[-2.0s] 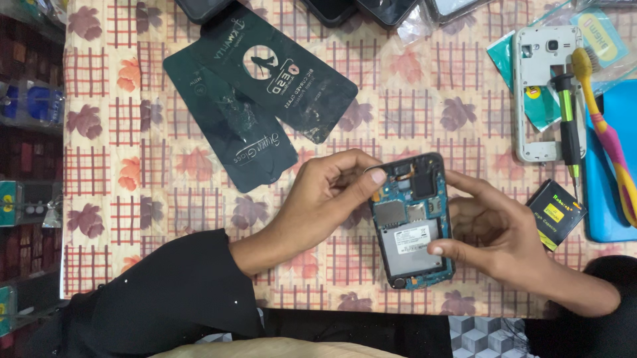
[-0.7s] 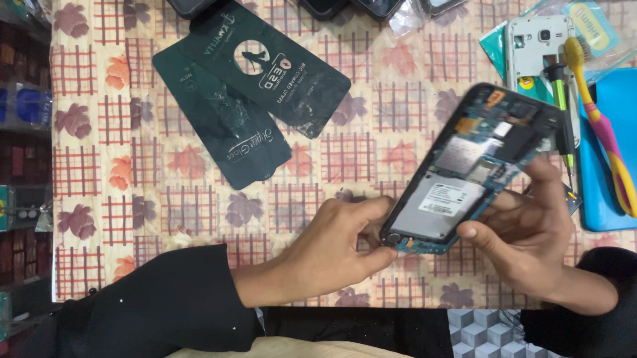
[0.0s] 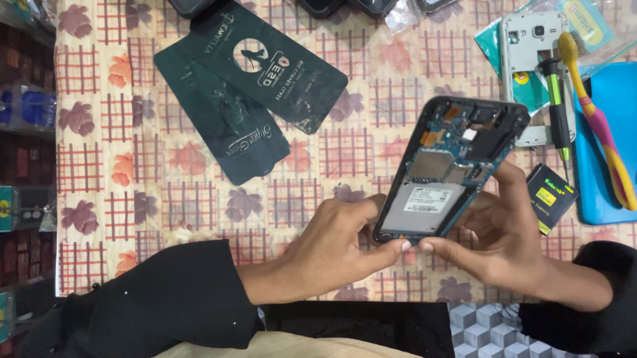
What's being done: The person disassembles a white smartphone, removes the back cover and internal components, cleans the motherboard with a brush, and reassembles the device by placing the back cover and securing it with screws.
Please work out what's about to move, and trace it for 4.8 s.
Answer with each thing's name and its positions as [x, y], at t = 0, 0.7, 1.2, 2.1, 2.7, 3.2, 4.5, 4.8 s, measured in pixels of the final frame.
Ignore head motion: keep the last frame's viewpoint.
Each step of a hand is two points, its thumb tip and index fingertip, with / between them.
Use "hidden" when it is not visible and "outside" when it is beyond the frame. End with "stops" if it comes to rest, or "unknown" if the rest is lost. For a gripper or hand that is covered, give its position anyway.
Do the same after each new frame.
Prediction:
smartphone body with blue circuit board: [450, 171] [412, 187] [400, 193] [405, 193] [406, 193] stops
left hand: [399, 247]/[385, 233] [331, 174]/[331, 169] [355, 192]/[361, 176] [368, 205]/[375, 157] [371, 204]/[376, 159] [373, 217]/[378, 164] [320, 169]/[337, 166] [325, 131]/[319, 119]
right hand: [431, 239]/[471, 162] [430, 252]/[448, 143] [435, 253]/[442, 157] [436, 263]/[410, 238] [452, 214]/[450, 196] [453, 219]/[441, 188] [535, 140]/[530, 122] [554, 130]/[556, 114]

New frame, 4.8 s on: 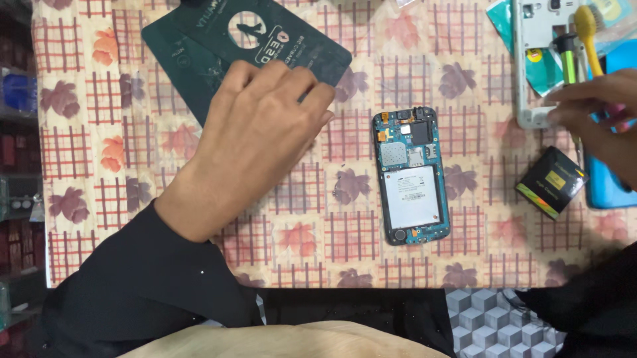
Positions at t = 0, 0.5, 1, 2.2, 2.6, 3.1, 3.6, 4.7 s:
smartphone body with blue circuit board: [411, 176] [411, 176] [411, 176] [408, 184] [405, 181] [400, 188] [416, 201] [418, 202]
white phone back frame: [547, 55] [547, 55] [547, 55] [412, 179] [411, 178] [403, 182] [423, 193] [428, 194]
green and black screwdriver: [570, 78] [570, 78] [616, 70] [595, 73] stops
yellow and pink toothbrush: [596, 68] [596, 68] outside [629, 93] [629, 93] [629, 93] [629, 93] hidden
left hand: [322, 111]/[316, 98] [324, 122]/[314, 99] [326, 130]/[314, 106] [378, 172]/[381, 122] [394, 195]/[377, 119] [383, 182]/[382, 118] [403, 200]/[415, 129] [408, 185]/[404, 125]
right hand: [553, 112]/[555, 95] [553, 111]/[571, 83] [599, 78]/[613, 63] [421, 256]/[411, 223] [419, 262]/[400, 234] [418, 264]/[400, 228] [445, 195]/[438, 144] [453, 191]/[443, 141]

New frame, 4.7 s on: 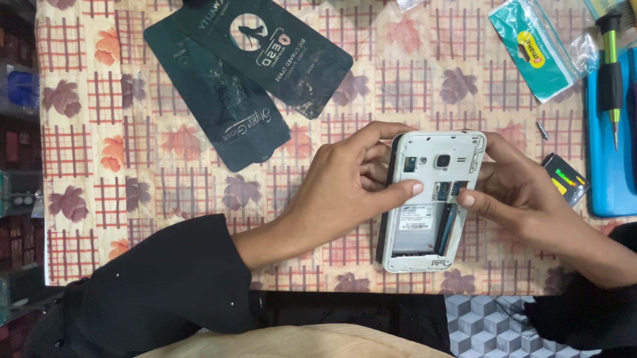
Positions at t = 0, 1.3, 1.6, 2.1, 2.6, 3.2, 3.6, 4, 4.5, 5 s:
white phone back frame: [433, 200] [449, 203] [474, 236] [554, 293] [548, 265] [551, 265] [555, 268] [461, 201] [441, 205] [442, 210]
left hand: [414, 190]/[410, 129] [388, 160]/[415, 132] [387, 163]/[413, 136] [388, 165]/[413, 135] [389, 163]/[412, 133] [387, 165]/[411, 136] [387, 165]/[412, 135] [408, 160]/[420, 132] [411, 181]/[413, 135] [409, 180]/[414, 137]
right hand: [459, 197]/[449, 146] [500, 190]/[526, 147] [527, 192]/[552, 121] [568, 282]/[488, 272] [559, 247]/[485, 225] [562, 247]/[479, 218] [556, 238]/[498, 226] [509, 181]/[526, 112] [489, 176]/[496, 133] [488, 198]/[513, 130]

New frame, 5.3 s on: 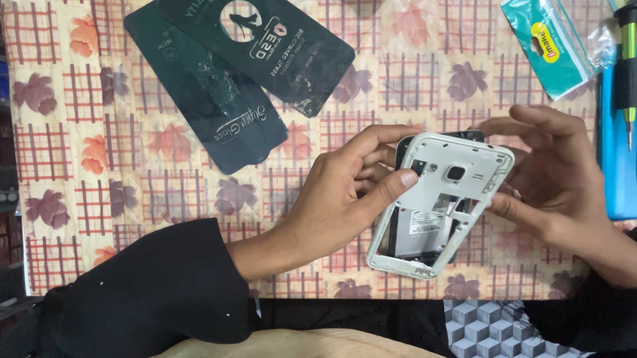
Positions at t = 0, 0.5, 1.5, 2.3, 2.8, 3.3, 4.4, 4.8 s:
smartphone body with blue circuit board: [429, 213] [431, 211] [437, 220] [422, 244] [428, 222] [424, 214] [444, 125] [465, 165]
white phone back frame: [440, 205] [436, 204] [441, 211] [428, 235] [437, 208] [432, 203] [450, 112] [478, 149]
left hand: [412, 179]/[419, 136] [414, 184]/[419, 136] [412, 198]/[416, 150] [427, 208]/[419, 207] [429, 215]/[415, 200] [426, 207]/[410, 192] [415, 216]/[423, 196] [416, 245]/[412, 227]
right hand: [489, 195]/[514, 115] [481, 185]/[484, 125] [470, 185]/[464, 169] [458, 188]/[436, 178] [475, 166]/[461, 142] [446, 201]/[439, 177] [443, 212]/[436, 154] [442, 227]/[447, 195]

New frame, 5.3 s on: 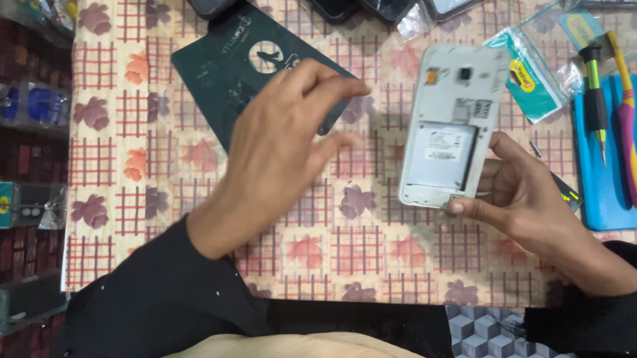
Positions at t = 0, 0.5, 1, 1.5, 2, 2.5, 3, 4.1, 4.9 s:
smartphone body with blue circuit board: [448, 133] [403, 189] [397, 183] stops
white phone back frame: [451, 126] [403, 187] [397, 180] stops
green and black screwdriver: [595, 101] [595, 101] [595, 101] [595, 101] [580, 100] [552, 106] [542, 113] [539, 131] [540, 152]
left hand: [363, 149]/[359, 102] [328, 170]/[333, 173] [328, 188]/[325, 192] [353, 194]/[355, 187] [385, 203]/[391, 191] [394, 242]/[415, 233] [404, 239]/[424, 228] [403, 241]/[432, 227] [405, 244]/[434, 226]
right hand: [456, 205]/[460, 153] [433, 236]/[448, 163] [486, 171]/[487, 135] [576, 133]/[568, 118] [572, 117]/[597, 87] [536, 133]/[539, 116] [555, 136]/[553, 124] [537, 162]/[542, 146] [549, 181]/[549, 172]

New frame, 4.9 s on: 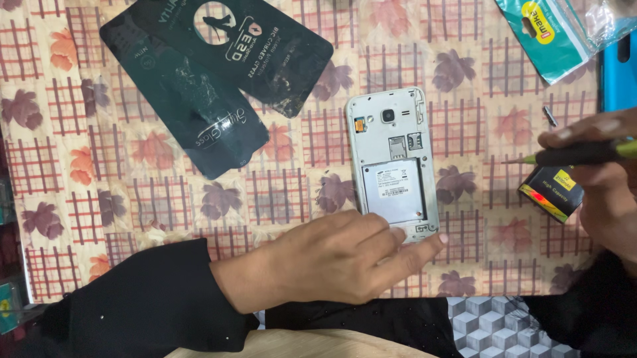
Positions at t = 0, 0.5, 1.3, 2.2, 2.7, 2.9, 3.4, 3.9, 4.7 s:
green and black screwdriver: [582, 153] [563, 212] [556, 206] [558, 216] [517, 279] [510, 277] [500, 279] [496, 278] [484, 299]
left hand: [399, 256]/[433, 237] [384, 253]/[388, 237] [396, 252]/[394, 233] [394, 251]/[391, 236] [396, 247]/[385, 245] [394, 246]/[382, 247] [391, 245]/[379, 245] [392, 242]/[378, 244] [403, 256]/[392, 234]
right hand: [583, 160]/[584, 149] [559, 210]/[577, 185] [545, 215]/[560, 188] [543, 231]/[554, 201] [523, 278]/[488, 257] [524, 279]/[504, 261] [529, 270]/[498, 266] [526, 272]/[500, 265] [502, 310]/[479, 293]

